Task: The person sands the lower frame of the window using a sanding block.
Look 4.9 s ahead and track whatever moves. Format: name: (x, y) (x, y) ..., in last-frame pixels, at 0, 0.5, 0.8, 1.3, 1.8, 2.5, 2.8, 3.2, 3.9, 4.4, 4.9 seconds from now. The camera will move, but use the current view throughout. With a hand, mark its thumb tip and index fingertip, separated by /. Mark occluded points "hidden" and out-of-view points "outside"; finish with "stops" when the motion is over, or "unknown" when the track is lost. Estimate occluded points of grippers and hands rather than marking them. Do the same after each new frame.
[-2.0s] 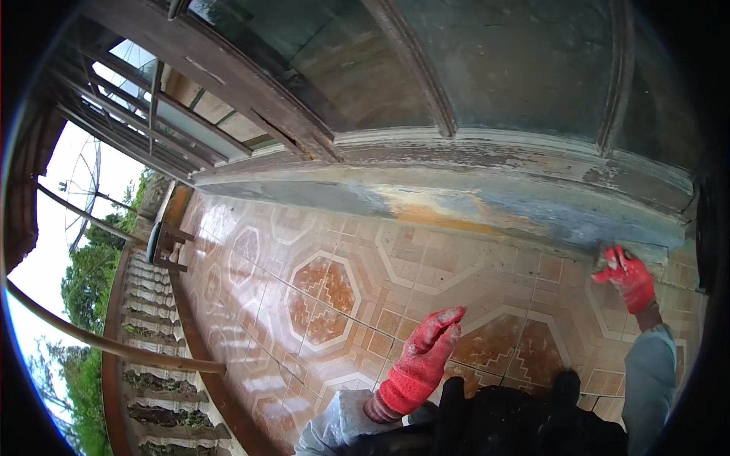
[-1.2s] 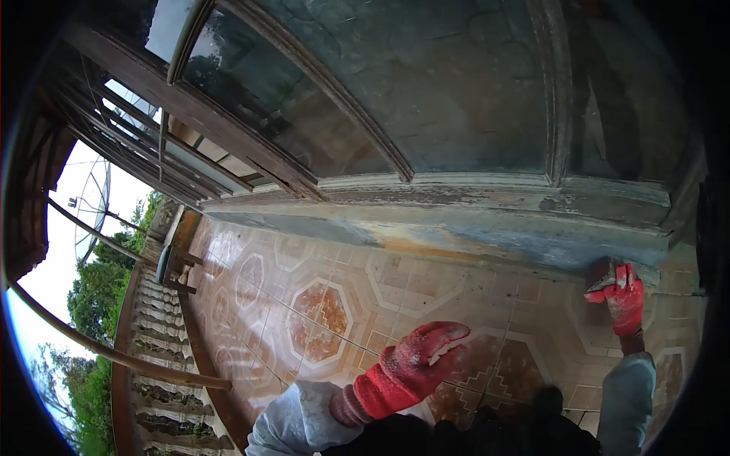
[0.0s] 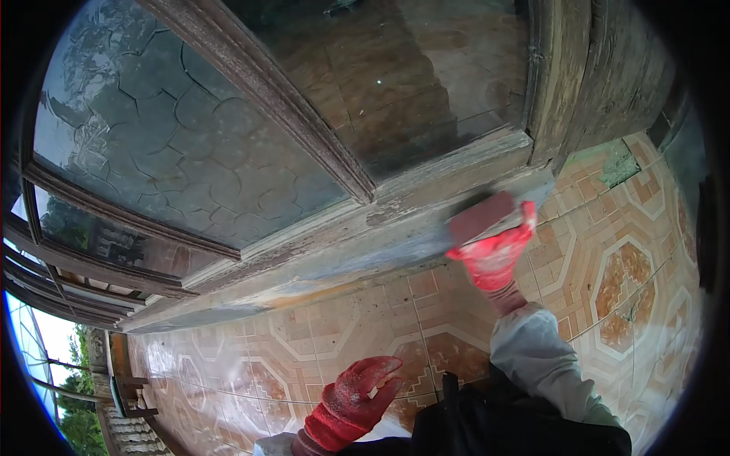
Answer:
wooden sanding block with reddish sandpaper: (484, 223) (423, 247) (427, 249) (282, 296) (265, 309) (263, 306) (243, 314) (268, 300) (242, 311) (246, 312) (235, 313)
left hand: (397, 384)/(398, 367) (443, 285)/(419, 271) (462, 272)/(427, 266) (279, 291)/(272, 318) (244, 307)/(255, 317) (251, 301)/(255, 320) (216, 311)/(224, 325) (262, 294)/(252, 317) (218, 308)/(227, 318) (222, 310)/(232, 317) (212, 312)/(220, 324)
right hand: (458, 239)/(513, 205) (417, 265)/(440, 233) (456, 276)/(453, 257) (475, 293)/(470, 285) (446, 336)/(434, 337) (461, 329)/(453, 321) (470, 321)/(471, 303) (438, 250)/(417, 233) (453, 236)/(440, 205) (455, 238)/(443, 208) (460, 233)/(449, 215)

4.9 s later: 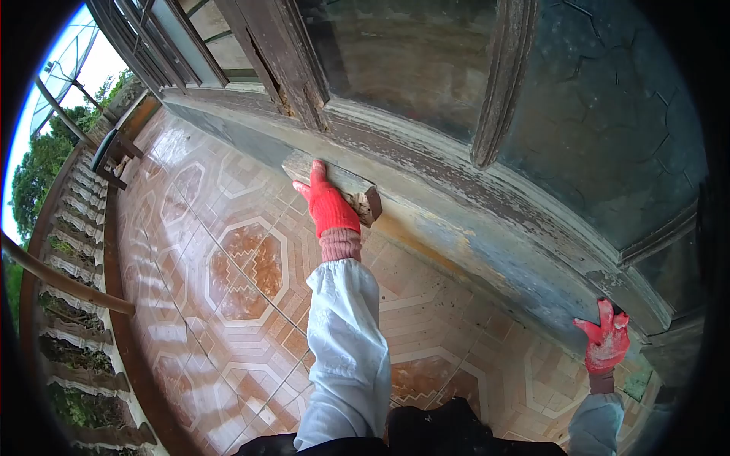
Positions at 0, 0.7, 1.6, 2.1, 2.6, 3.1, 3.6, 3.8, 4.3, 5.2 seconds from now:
wooden sanding block with reddish sandpaper: (333, 186) (434, 247) (371, 221) (372, 221) (372, 223) (378, 220) (362, 216) (402, 223) (397, 217) (310, 176)
left hand: (316, 163)/(298, 178) (436, 244)/(396, 251) (360, 199)/(344, 215) (359, 202)/(350, 216) (359, 203)/(348, 216) (364, 197)/(350, 206) (345, 193)/(328, 208) (400, 211)/(357, 216) (399, 205)/(351, 211) (290, 157)/(288, 174)

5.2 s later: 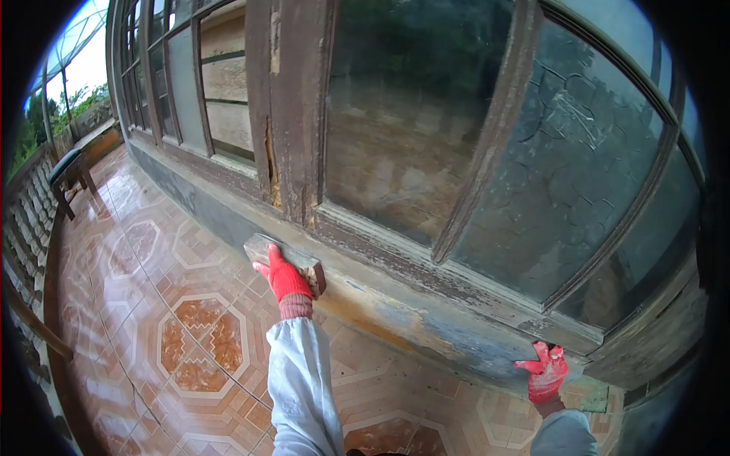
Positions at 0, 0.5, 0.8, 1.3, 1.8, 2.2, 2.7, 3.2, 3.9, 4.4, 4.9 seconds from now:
wooden sanding block with reddish sandpaper: (285, 262) (436, 320) (475, 352) (457, 348) (415, 322) (359, 299) (328, 292) (327, 281) (348, 275) (352, 291) (349, 297)
left hand: (273, 243)/(261, 258) (447, 311)/(399, 313) (489, 346)/(436, 345) (471, 343)/(422, 342) (427, 314)/(384, 309) (361, 286)/(327, 288) (319, 273)/(301, 280) (325, 264)/(294, 270) (370, 274)/(315, 273) (361, 280)/(311, 284) (360, 284)/(311, 289)
right hand: (529, 361)/(537, 347) (529, 362)/(539, 348) (527, 360)/(537, 341) (522, 364)/(534, 345) (526, 361)/(538, 340) (515, 372)/(527, 357) (522, 365)/(535, 349) (528, 364)/(527, 359) (531, 360)/(528, 362) (528, 363)/(525, 361) (526, 363)/(524, 357)

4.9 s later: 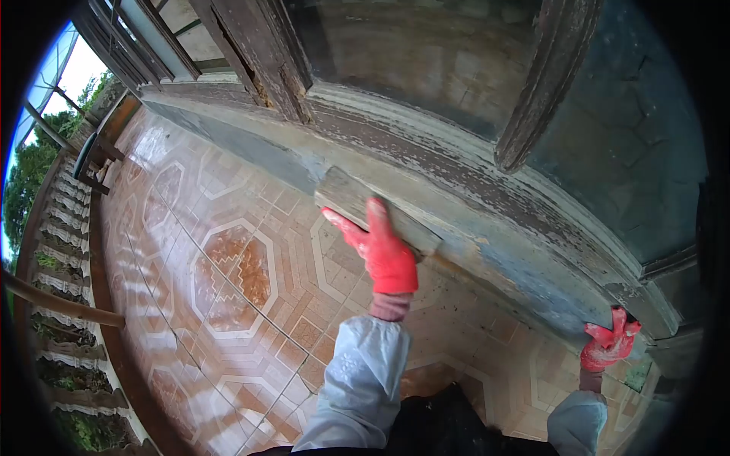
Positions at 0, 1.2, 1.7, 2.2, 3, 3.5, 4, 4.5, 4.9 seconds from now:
wooden sanding block with reddish sandpaper: (375, 217) (486, 279) (506, 285) (529, 301) (617, 343) (532, 308) (537, 312) (591, 354) (516, 307)
left hand: (387, 199)/(324, 207) (497, 275)/(428, 268) (507, 310)/(453, 278) (478, 329)/(480, 290) (462, 400)/(466, 371) (457, 394)/(464, 366) (380, 383)/(389, 357) (368, 376)/(379, 350) (397, 380)/(406, 356)
right hand: (596, 330)/(596, 321) (551, 345)/(564, 322) (512, 326)/(533, 304) (527, 311)/(547, 288) (597, 343)/(632, 351) (526, 306)/(531, 297) (525, 300)/(526, 284) (583, 339)/(591, 339) (513, 300)/(496, 291)

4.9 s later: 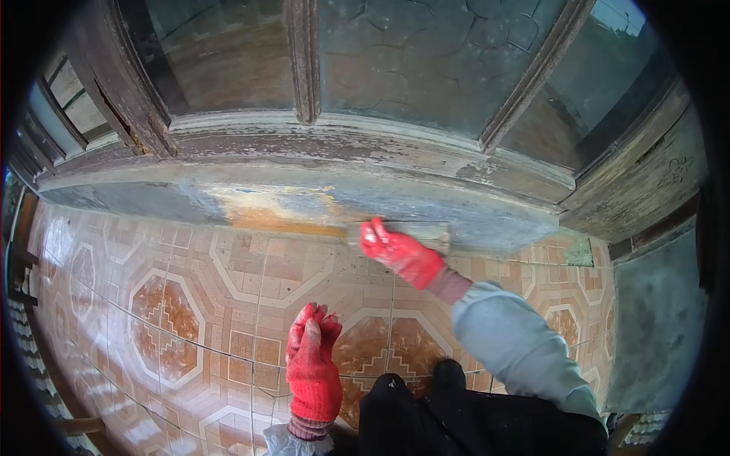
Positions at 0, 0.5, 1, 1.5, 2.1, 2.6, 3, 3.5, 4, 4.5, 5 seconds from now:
wooden sanding block with reddish sandpaper: (398, 236) (522, 250) (429, 241) (406, 236) (486, 242) (517, 236) (426, 229) (533, 241) (542, 241) (459, 227) (450, 228)
left hand: (308, 323)/(311, 306) (298, 321)/(302, 303) (310, 313)/(312, 298) (322, 318)/(326, 303) (321, 320)/(327, 303) (316, 321)/(323, 303) (332, 319)/(337, 301) (322, 320)/(328, 301) (323, 321)/(328, 302) (324, 320)/(330, 300) (319, 303)/(326, 284)
right hand: (393, 232)/(373, 230) (508, 260)/(512, 238) (423, 231)/(412, 228) (402, 233)/(392, 227) (481, 252)/(497, 228) (505, 242)/(540, 224) (427, 229)/(449, 215) (529, 230)/(555, 245) (538, 227)/(566, 245) (443, 247)/(493, 215) (433, 239)/(499, 219)

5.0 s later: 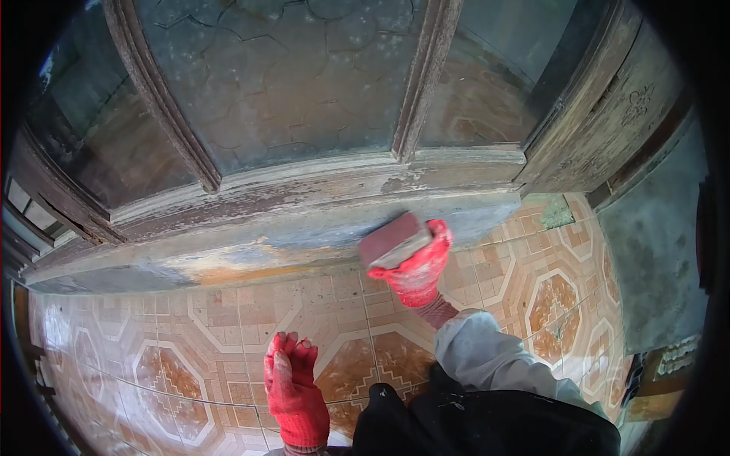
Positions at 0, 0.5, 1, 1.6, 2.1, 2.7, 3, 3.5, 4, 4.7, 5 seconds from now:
wooden sanding block with reddish sandpaper: (396, 243) (483, 223) (506, 227) (501, 230) (479, 223) (473, 222) (478, 227) (504, 227) (483, 215) (501, 220) (425, 227)
left hand: (273, 357)/(279, 334) (295, 267)/(287, 235) (302, 247)/(296, 229) stops
right hand: (382, 257)/(446, 219) (463, 225)/(512, 223) (502, 220)/(527, 226) (497, 221)/(526, 228) (450, 233)/(500, 219) (442, 238)/(499, 217) (469, 225)/(502, 225) (503, 219)/(528, 230) (458, 227)/(512, 216) (495, 212)/(529, 213) (405, 239)/(465, 216)

